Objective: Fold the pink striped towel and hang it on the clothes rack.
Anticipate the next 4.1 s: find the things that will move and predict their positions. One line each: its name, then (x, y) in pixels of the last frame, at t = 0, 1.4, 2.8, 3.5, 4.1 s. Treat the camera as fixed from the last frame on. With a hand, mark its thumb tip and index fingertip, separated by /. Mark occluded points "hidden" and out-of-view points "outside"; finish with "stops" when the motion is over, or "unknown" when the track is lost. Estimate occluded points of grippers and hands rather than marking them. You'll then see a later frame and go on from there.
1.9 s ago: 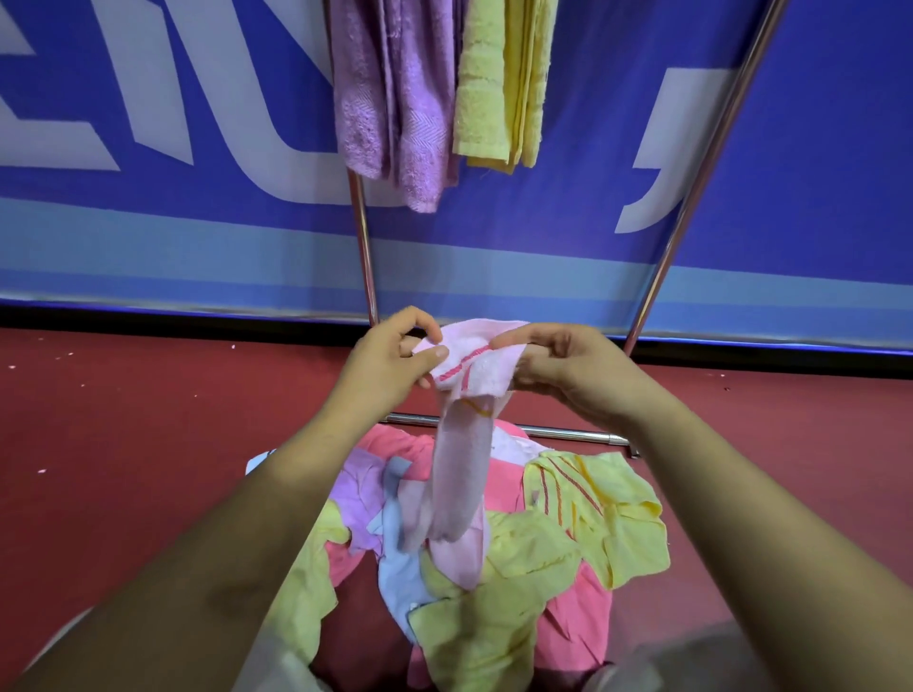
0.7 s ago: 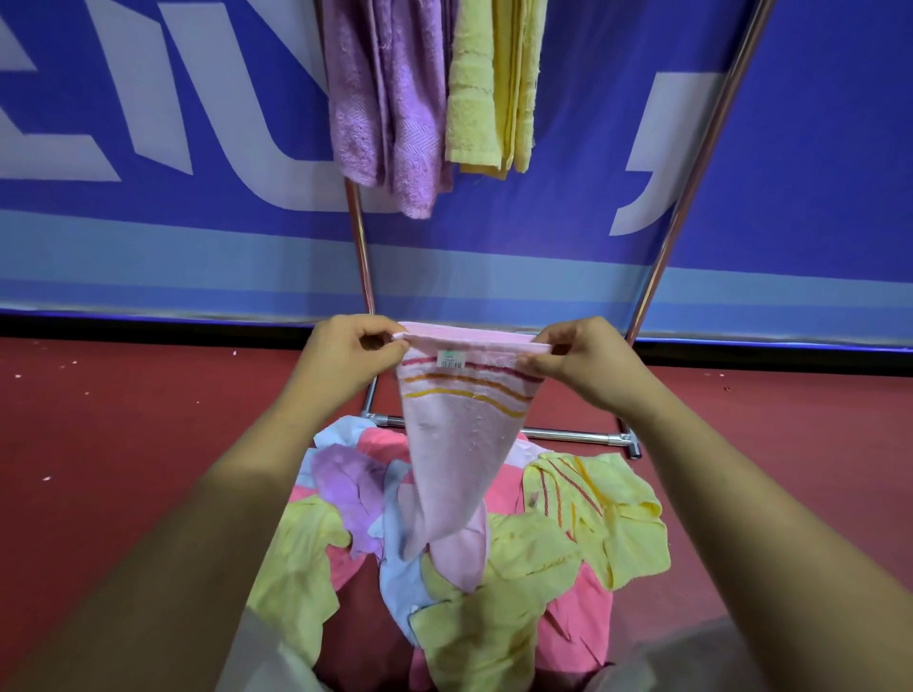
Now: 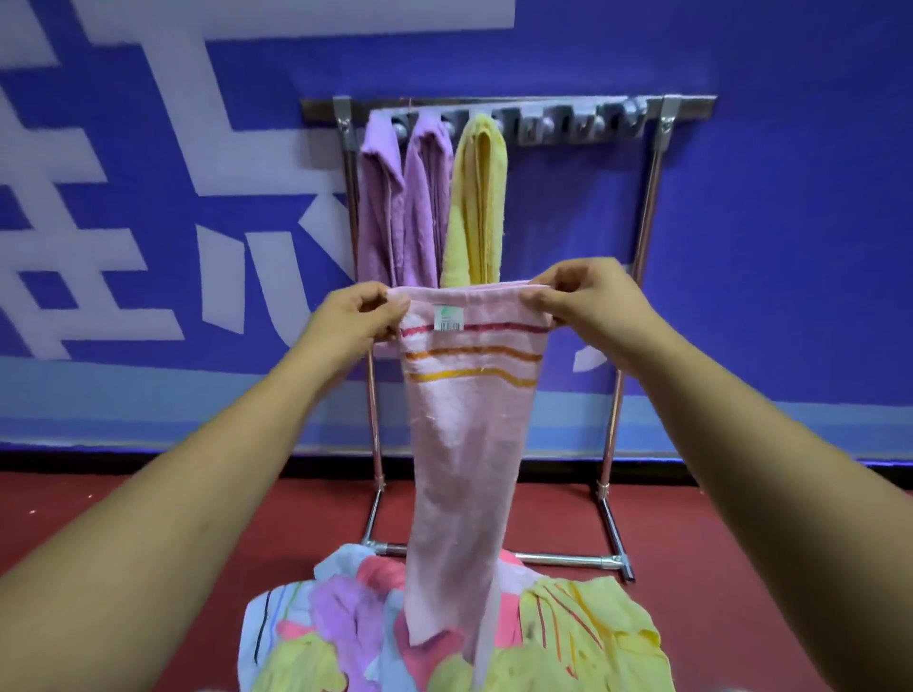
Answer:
pale pink striped towel: (465, 464) (488, 408) (492, 420) (476, 429) (476, 423)
left hand: (408, 301)/(404, 320) (406, 200)/(410, 209) (527, 216)/(513, 226) (509, 175)/(495, 188) (476, 230)/(455, 249)
right hand: (525, 294)/(528, 302) (568, 174)/(572, 188) (531, 195)/(529, 200) (520, 202)/(504, 208) (501, 214)/(507, 227)

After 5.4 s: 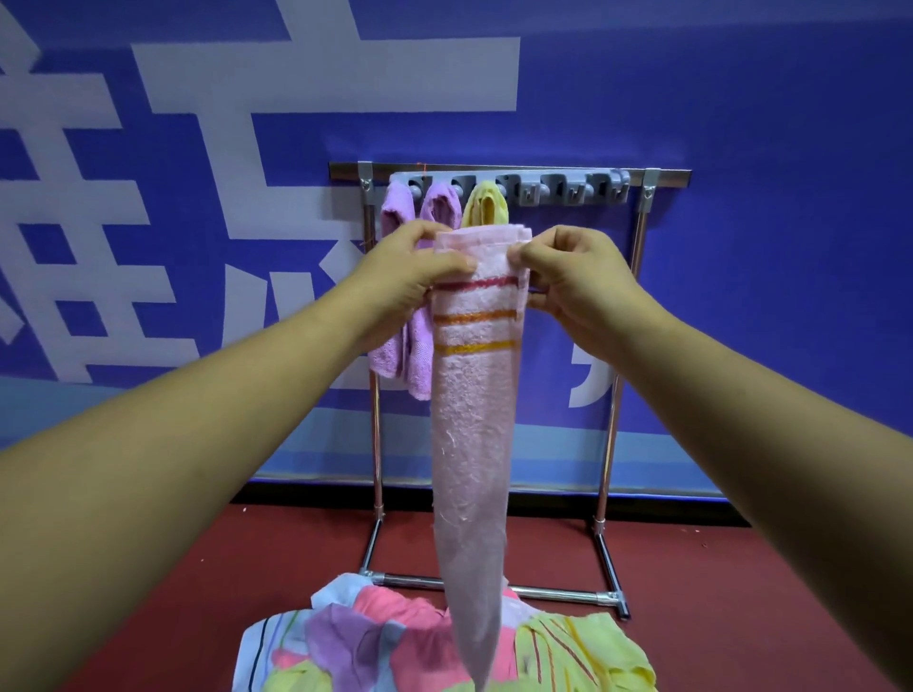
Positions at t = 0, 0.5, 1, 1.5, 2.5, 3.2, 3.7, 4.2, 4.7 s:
pale pink striped towel: (474, 442) (439, 454) (465, 452) (478, 420) (493, 438) (514, 452) (487, 446) (508, 450) (505, 411)
left hand: (475, 270)/(469, 245) (474, 268)/(472, 260) (454, 264)/(449, 262) (490, 379)/(488, 373) (484, 330)/(494, 343) (504, 350)/(507, 341) (489, 352)/(495, 344) (497, 359)/(501, 352) (525, 317)/(542, 313)
right hand: (507, 259)/(524, 261) (482, 339)/(479, 342) (481, 334)/(477, 339) (518, 272)/(526, 282) (509, 327)/(499, 329) (526, 328)/(523, 340) (511, 348)/(503, 355) (529, 344)/(522, 350) (550, 284)/(531, 299)

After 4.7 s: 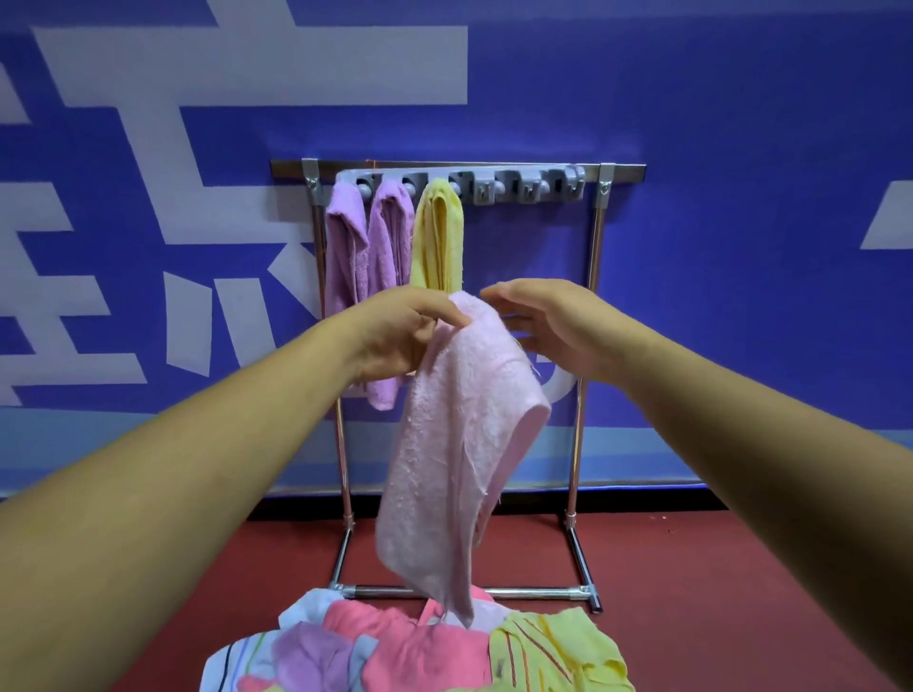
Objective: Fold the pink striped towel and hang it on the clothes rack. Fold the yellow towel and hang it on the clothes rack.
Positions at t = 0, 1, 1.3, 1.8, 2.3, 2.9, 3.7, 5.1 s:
pale pink striped towel: (464, 421) (515, 252) (509, 238) (486, 257) (487, 273) (470, 332) stops
plain pale yellow towel: outside outside outside outside outside outside outside (441, 639)
left hand: (471, 331)/(488, 327) (512, 198)/(504, 194) (486, 186)/(481, 180) (464, 180)/(464, 181) (492, 209)/(490, 197) (450, 315)/(450, 310) (410, 546)/(402, 548) (432, 577)/(426, 582)
right hand: (497, 294)/(480, 309) (536, 189)/(549, 203) (513, 180)/(527, 191) (510, 182)/(512, 183) (495, 194)/(493, 213) (505, 299)/(508, 292) (465, 543)/(477, 540) (470, 589)/(476, 591)

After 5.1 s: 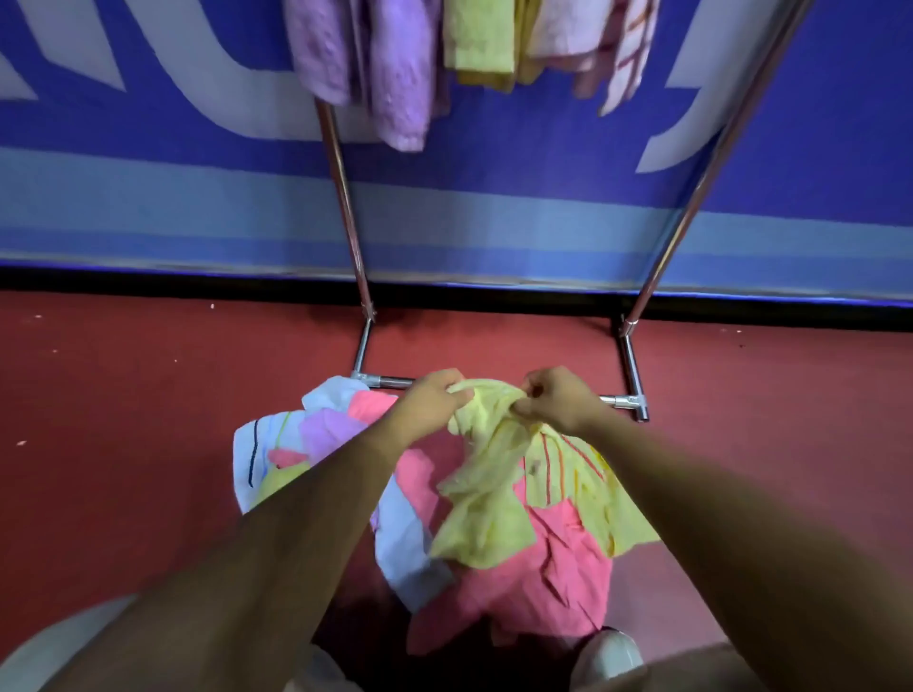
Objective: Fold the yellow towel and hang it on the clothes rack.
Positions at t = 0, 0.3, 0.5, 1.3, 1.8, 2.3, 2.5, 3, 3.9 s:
plain pale yellow towel: (485, 471) (492, 389) (473, 409) (453, 453) (414, 473) (466, 439) (448, 450) (456, 468) (457, 466)
left hand: (473, 395)/(465, 402) (441, 317)/(433, 308) (416, 343)/(411, 311) (389, 425)/(381, 416) (432, 342)/(441, 345) (401, 340)/(392, 350) (417, 325)/(418, 332) (399, 324)/(410, 320) (394, 436)/(380, 428)
right hand: (521, 411)/(528, 414) (519, 332)/(527, 336) (507, 354)/(519, 360) (517, 302)/(535, 317) (446, 394)/(455, 397) (546, 314)/(562, 325) (493, 368)/(483, 354) (513, 324)/(525, 345) (565, 284)/(559, 301)

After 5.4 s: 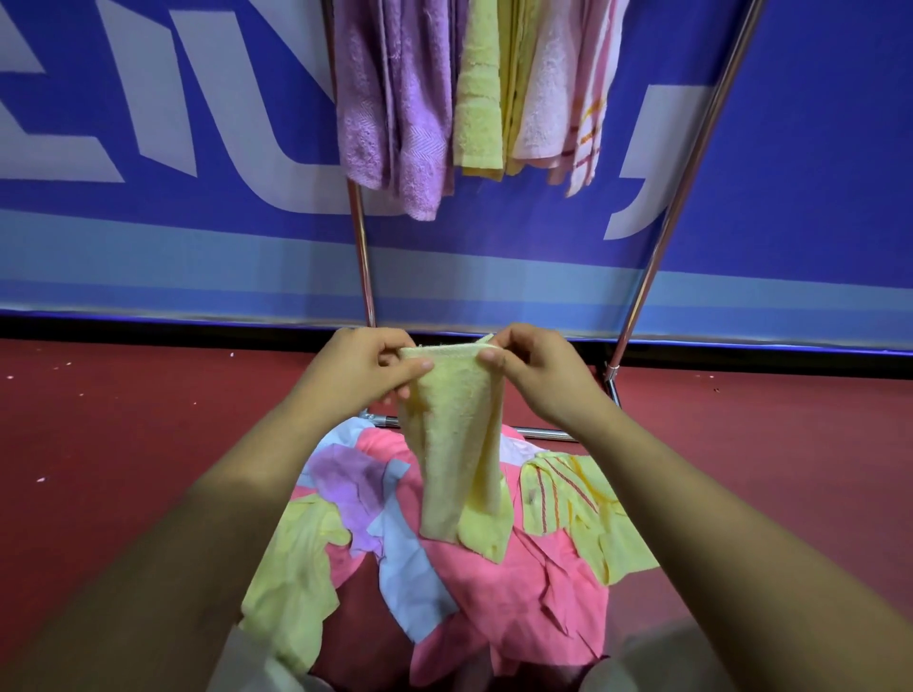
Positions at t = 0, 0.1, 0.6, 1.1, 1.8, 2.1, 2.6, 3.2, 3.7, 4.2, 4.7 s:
plain pale yellow towel: (459, 442) (462, 438) (461, 422) (500, 137) (520, 204) (565, 234) (644, 268) (545, 262) (588, 285) (608, 243) (546, 267)
left hand: (428, 360)/(414, 373) (416, 372)/(388, 383) (394, 329)/(386, 324) outside outside outside outside outside outside outside outside
right hand: (482, 350)/(493, 364) (493, 341)/(506, 355) (526, 324)/(530, 330) outside outside outside outside outside outside outside outside

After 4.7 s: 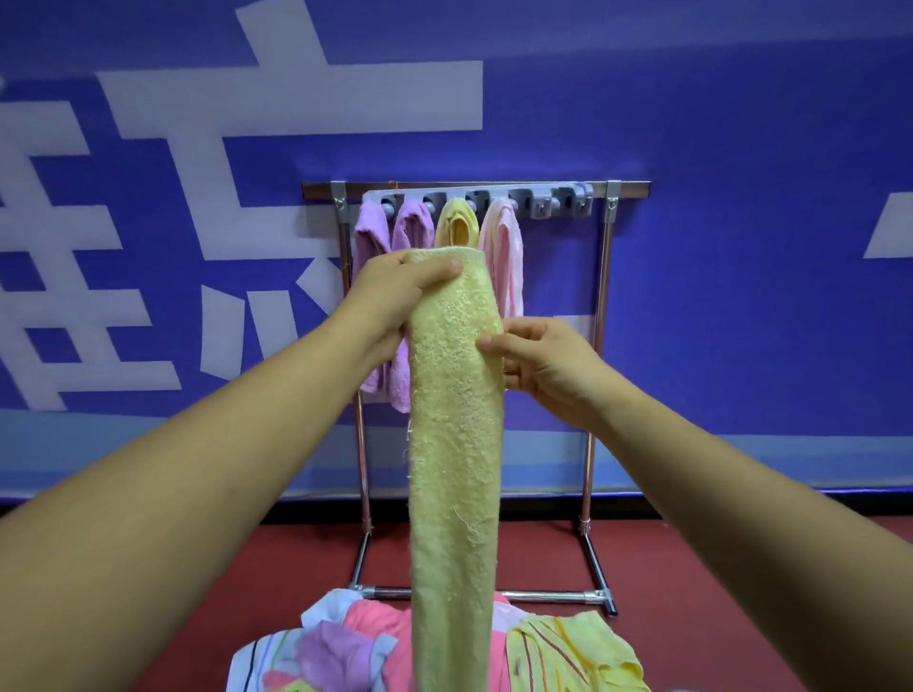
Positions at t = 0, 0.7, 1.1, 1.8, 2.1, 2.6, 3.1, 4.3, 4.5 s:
plain pale yellow towel: (456, 464) (478, 447) (467, 474) (487, 426) (482, 448) (461, 479) (489, 444) (599, 263) (597, 252)
left hand: (458, 271)/(454, 266) (472, 410)/(473, 398) (458, 324)/(466, 313) (464, 390)/(467, 386) (471, 365)/(477, 356) (461, 365)/(466, 346) (472, 362)/(470, 354) (573, 210)/(573, 203) (569, 202)/(566, 194)
right hand: (477, 343)/(475, 344) (502, 265)/(509, 272) (491, 298)/(484, 336) (497, 306)/(494, 311) (505, 313)/(509, 327) (483, 363)/(477, 371) (503, 348)/(501, 349) (598, 205)/(602, 221) (588, 198)/(599, 206)

